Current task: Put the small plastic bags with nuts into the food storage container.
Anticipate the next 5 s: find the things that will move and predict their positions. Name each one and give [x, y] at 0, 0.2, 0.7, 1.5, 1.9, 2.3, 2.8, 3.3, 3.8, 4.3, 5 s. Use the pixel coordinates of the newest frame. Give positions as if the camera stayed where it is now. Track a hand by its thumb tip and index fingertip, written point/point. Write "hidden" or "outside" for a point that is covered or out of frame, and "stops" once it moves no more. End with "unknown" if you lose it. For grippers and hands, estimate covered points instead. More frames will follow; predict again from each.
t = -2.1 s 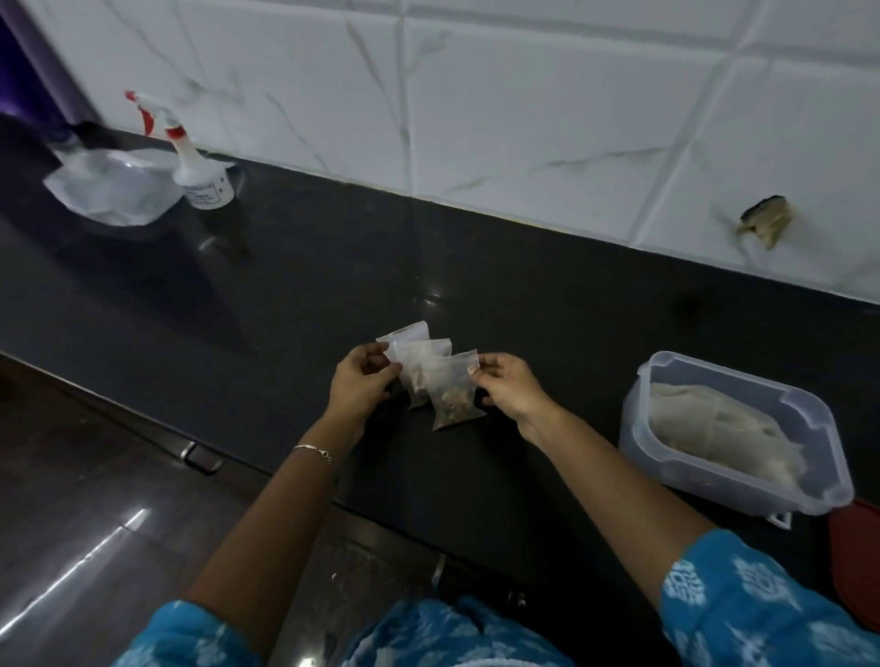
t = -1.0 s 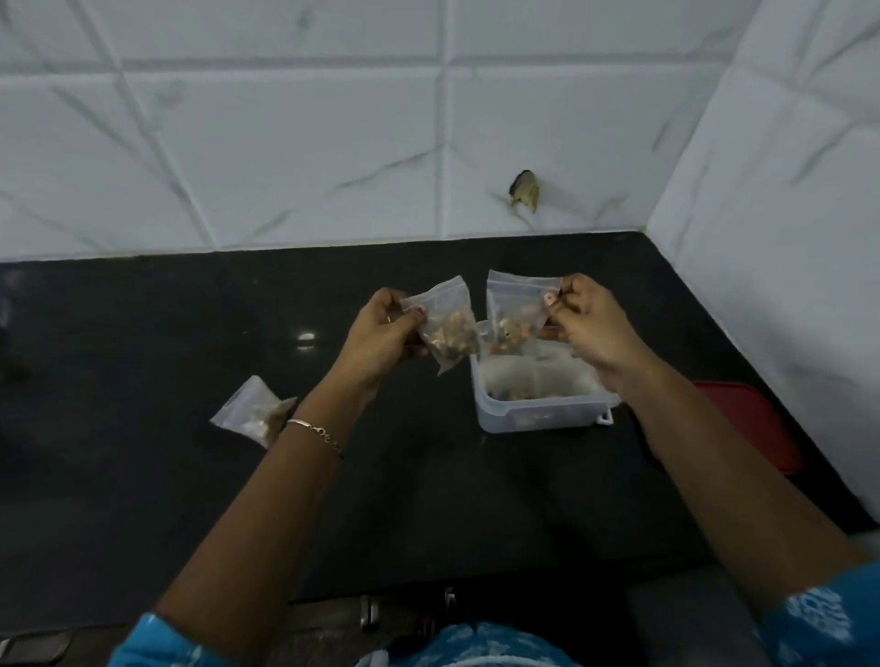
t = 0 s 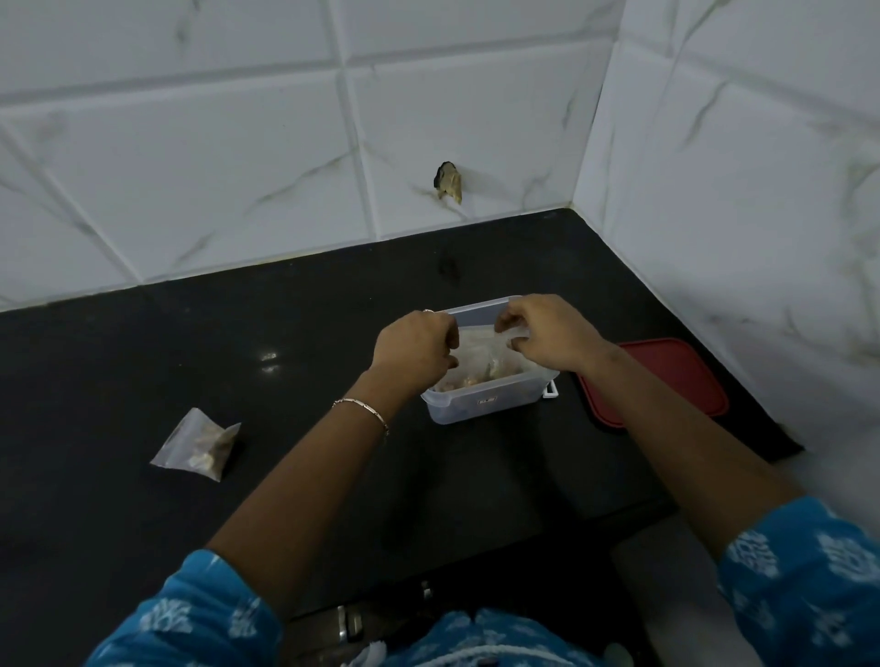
small plastic bag of nuts: [197, 446] [197, 446] [197, 446] [193, 448] [213, 409] [371, 338] [480, 345] [491, 356] hidden hidden hidden
left hand: [455, 355]/[453, 337] [447, 366]/[448, 340] [230, 390]/[200, 382] [175, 463]/[138, 466] [169, 412]/[179, 408] [338, 319]/[345, 322] [454, 332]/[459, 322] [473, 351]/[468, 320] [559, 363]/[545, 324] [564, 365]/[555, 327] [553, 370]/[547, 335]
right hand: [508, 343]/[495, 326] [508, 346]/[497, 335] [303, 361]/[291, 335] [187, 415]/[194, 426] [222, 381]/[215, 379] [390, 309]/[384, 311] [501, 317]/[500, 322] [515, 329]/[511, 320] [571, 410]/[635, 368] [586, 407]/[627, 371] [604, 414]/[597, 395]

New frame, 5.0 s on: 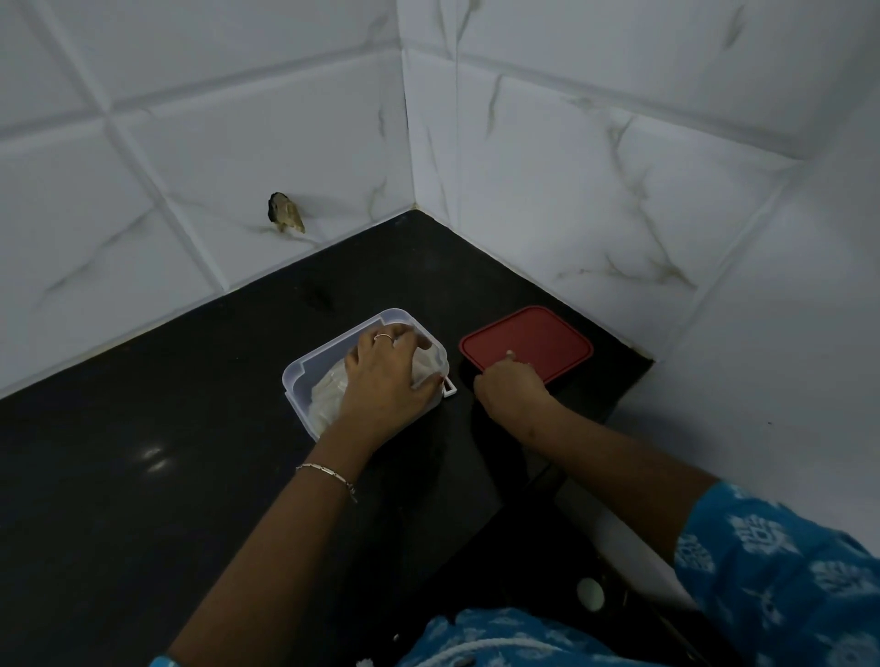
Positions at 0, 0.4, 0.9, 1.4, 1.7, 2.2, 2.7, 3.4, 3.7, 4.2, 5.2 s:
red container lid: [527, 345] [502, 282] [414, 242] [359, 339] [364, 358] [367, 364] [343, 370] [318, 364] [318, 367] [323, 368] [328, 372]
clear plastic food container: [363, 382] [363, 382] [363, 382] [363, 382] [363, 382] [386, 415] [358, 416] [331, 410] [332, 413] [337, 414] [339, 415]
left hand: [441, 371]/[426, 340] [448, 370]/[433, 335] [354, 298]/[329, 284] [302, 383]/[271, 364] [314, 396]/[279, 379] [313, 397]/[283, 383] [279, 398]/[255, 383] [256, 391]/[230, 380] [257, 391]/[233, 381] [269, 336]/[253, 336] [282, 312]/[274, 331]
right hand: [501, 393]/[491, 376] [533, 321]/[512, 299] [479, 204]/[449, 183] [417, 298]/[410, 280] [422, 319]/[415, 301] [426, 321]/[415, 310] [401, 332]/[399, 316] [373, 343]/[375, 316] [373, 346]/[375, 316] [333, 297]/[339, 303] [293, 303]/[317, 321]

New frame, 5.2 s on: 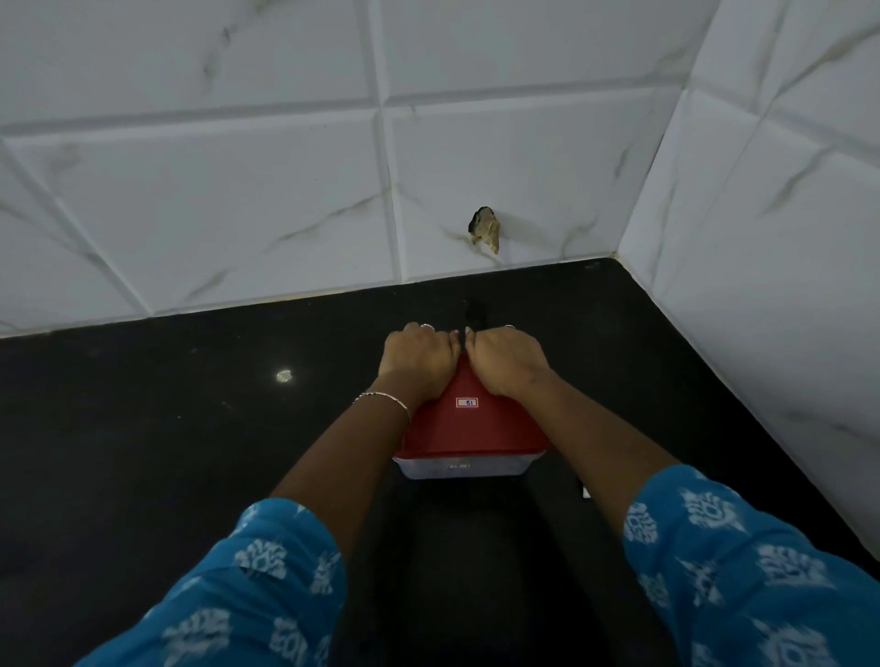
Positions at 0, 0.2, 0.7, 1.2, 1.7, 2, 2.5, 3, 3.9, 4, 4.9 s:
red container lid: [467, 404] [468, 404] [467, 404] [467, 403] [467, 402] [464, 404] [465, 405] [466, 405] [401, 354] [389, 342] [383, 336]
clear plastic food container: [466, 461] [466, 461] [466, 461] [466, 460] [466, 461] [467, 466] [467, 465] [460, 466] [406, 406] [395, 393] [385, 384]
left hand: [453, 333]/[435, 345] [456, 337]/[448, 336] [453, 330]/[435, 344] [397, 337]/[393, 348] [421, 347]/[411, 352] [437, 463]/[433, 402] [433, 451]/[441, 408] [437, 456]/[439, 410] [345, 378]/[342, 367] [332, 366]/[330, 358] [354, 414]/[342, 416]
right hand: [466, 328]/[479, 352] [462, 330]/[474, 358] [464, 323]/[473, 350] [508, 327]/[514, 371] [518, 342]/[512, 345] [506, 456]/[516, 400] [517, 446]/[514, 408] [490, 450]/[466, 421] [455, 367]/[454, 361] [443, 352]/[443, 345] [509, 403]/[518, 383]

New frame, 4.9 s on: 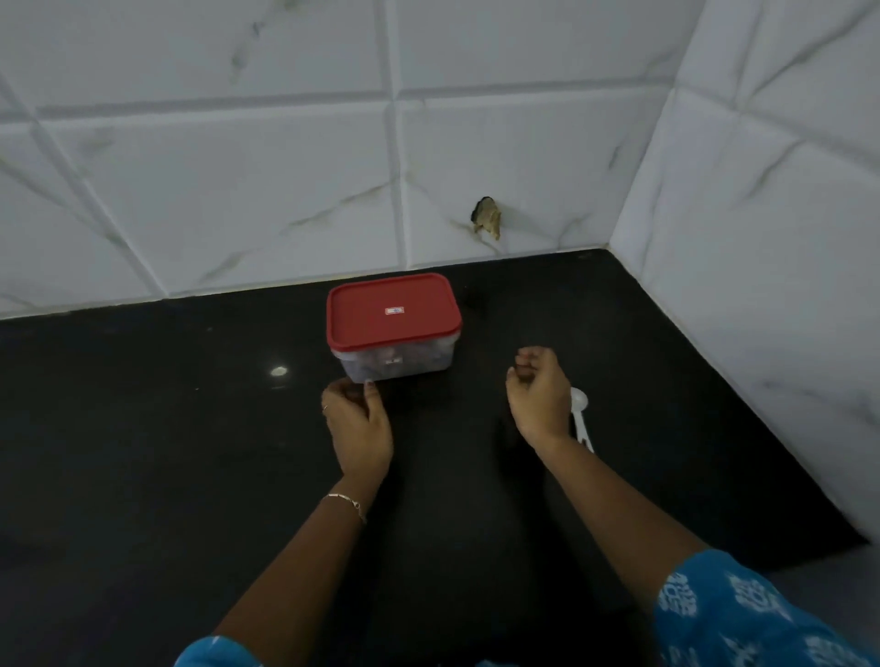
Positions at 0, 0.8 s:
white plastic spoon: [580, 418] [557, 391]
left hand: [368, 381]/[356, 384] [414, 425]/[420, 414]
right hand: [511, 372]/[519, 355] [541, 402]/[552, 403]

